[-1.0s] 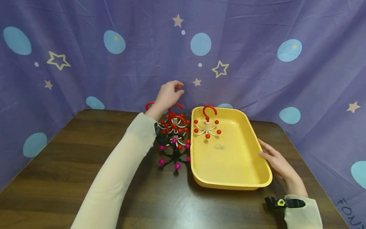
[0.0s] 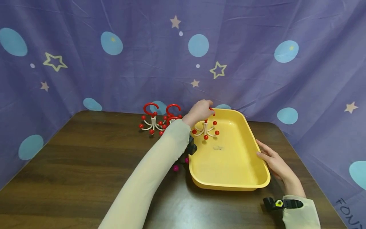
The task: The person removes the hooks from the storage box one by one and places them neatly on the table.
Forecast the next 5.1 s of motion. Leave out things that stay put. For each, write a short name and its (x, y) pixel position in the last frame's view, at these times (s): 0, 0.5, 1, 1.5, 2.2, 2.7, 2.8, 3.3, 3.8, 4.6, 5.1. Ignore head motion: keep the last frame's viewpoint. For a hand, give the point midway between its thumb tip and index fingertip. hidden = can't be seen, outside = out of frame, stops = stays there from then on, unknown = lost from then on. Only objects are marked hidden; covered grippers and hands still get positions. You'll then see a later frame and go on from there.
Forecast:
white multi-prong hook with red hanger and red ball tips: (205, 126) (205, 127) (206, 128) (207, 129) (211, 122) (203, 115) (201, 113) (187, 110) (166, 110) (147, 128) (147, 132)
left hand: (210, 107) (208, 111) (209, 113) (210, 113) (209, 101) (199, 93) (197, 91) (182, 84) (160, 85) (141, 107) (142, 115)

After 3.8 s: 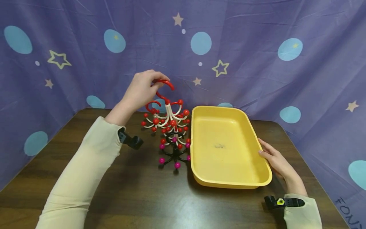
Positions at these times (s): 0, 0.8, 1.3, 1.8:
white multi-prong hook with red hanger and red ball tips: (169, 107) (150, 125) (150, 130) (152, 135)
left hand: (162, 83) (144, 105) (145, 112) (146, 118)

